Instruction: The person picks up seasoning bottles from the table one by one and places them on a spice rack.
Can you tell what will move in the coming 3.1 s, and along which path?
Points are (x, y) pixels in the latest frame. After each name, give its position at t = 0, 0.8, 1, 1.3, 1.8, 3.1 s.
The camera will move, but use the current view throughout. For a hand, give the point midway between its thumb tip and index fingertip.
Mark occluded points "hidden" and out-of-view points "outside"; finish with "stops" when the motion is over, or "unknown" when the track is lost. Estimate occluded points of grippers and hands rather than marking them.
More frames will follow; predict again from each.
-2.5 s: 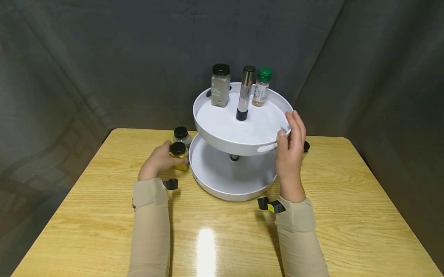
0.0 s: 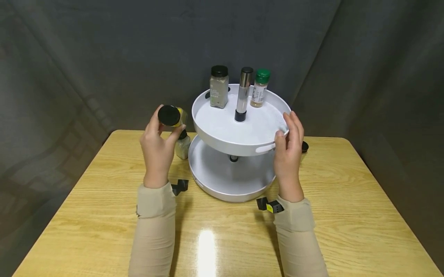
black-lidded jar of yellow spice: (173, 118) (175, 106) (178, 103) (189, 105) (202, 109) (206, 111)
left hand: (174, 115) (177, 104) (180, 101) (191, 102) (204, 107) (209, 108)

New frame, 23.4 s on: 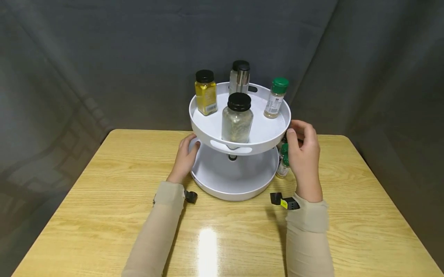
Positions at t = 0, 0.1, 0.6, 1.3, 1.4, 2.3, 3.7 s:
green-capped spice bottle: (283, 167) (283, 167) (283, 167) (286, 165) (286, 165) (285, 164) (287, 155)
right hand: (297, 125) (298, 128) (299, 144) (294, 159) (293, 160) (291, 161) (294, 151)

